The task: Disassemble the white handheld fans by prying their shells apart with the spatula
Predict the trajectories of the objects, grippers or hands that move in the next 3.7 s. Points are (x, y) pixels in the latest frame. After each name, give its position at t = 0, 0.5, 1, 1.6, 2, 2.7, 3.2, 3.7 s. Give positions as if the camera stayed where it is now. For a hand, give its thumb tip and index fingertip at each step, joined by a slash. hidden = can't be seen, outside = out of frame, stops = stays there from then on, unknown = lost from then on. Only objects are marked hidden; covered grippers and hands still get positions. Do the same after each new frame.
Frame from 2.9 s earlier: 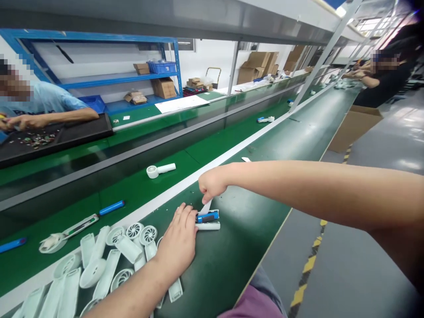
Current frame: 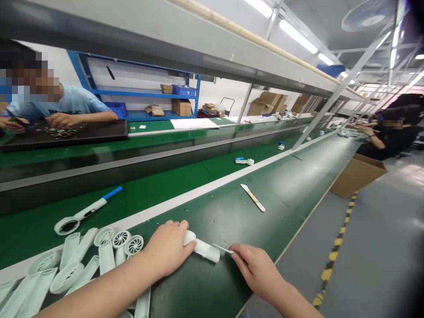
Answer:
white plastic spatula: (223, 250) (229, 263) (227, 265) (231, 268) (228, 263) (225, 276) (223, 287) (225, 288)
white handheld fan: (198, 246) (200, 249) (200, 249) (201, 249) (200, 249) (195, 260) (191, 270) (192, 271)
left hand: (193, 243)/(188, 234) (195, 244)/(193, 237) (193, 244)/(196, 229) stops
right hand: (235, 252)/(229, 254) (242, 268)/(239, 270) (256, 288)/(245, 283) (240, 271)/(248, 281) (239, 269)/(246, 277) unknown

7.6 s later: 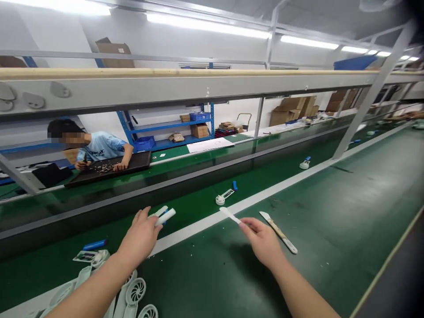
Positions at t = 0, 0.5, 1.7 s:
white plastic spatula: (232, 216) (227, 227) (222, 231)
white handheld fan: (164, 216) (137, 228) (134, 211)
left hand: (161, 224)/(160, 226) (173, 280)/(178, 254) (132, 218)/(129, 216)
right hand: (241, 223)/(239, 225) (234, 232)/(234, 236) (231, 235)/(230, 240)

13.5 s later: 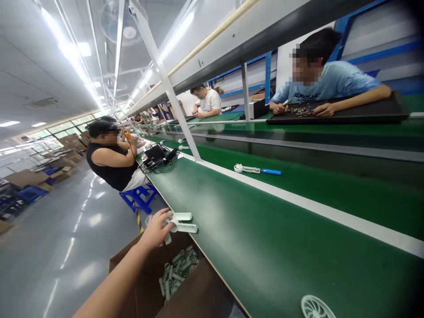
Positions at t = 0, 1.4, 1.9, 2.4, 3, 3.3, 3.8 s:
white handheld fan: hidden hidden (353, 192) outside hidden outside hidden
left hand: (174, 221)/(174, 220) (173, 234)/(173, 225) (296, 208)/(304, 191) (418, 227)/(406, 231) outside outside unknown

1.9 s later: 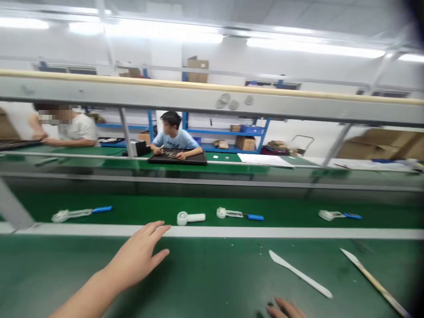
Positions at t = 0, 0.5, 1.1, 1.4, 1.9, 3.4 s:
white plastic spatula: (300, 274) (300, 274) (299, 286) outside outside hidden
white handheld fan: (191, 218) (217, 229) (268, 288) outside (274, 307) (265, 298)
left hand: (164, 249)/(168, 229) (211, 228)/(210, 232) (254, 298)/(255, 284) outside outside/(270, 310) (253, 290)/(266, 271)

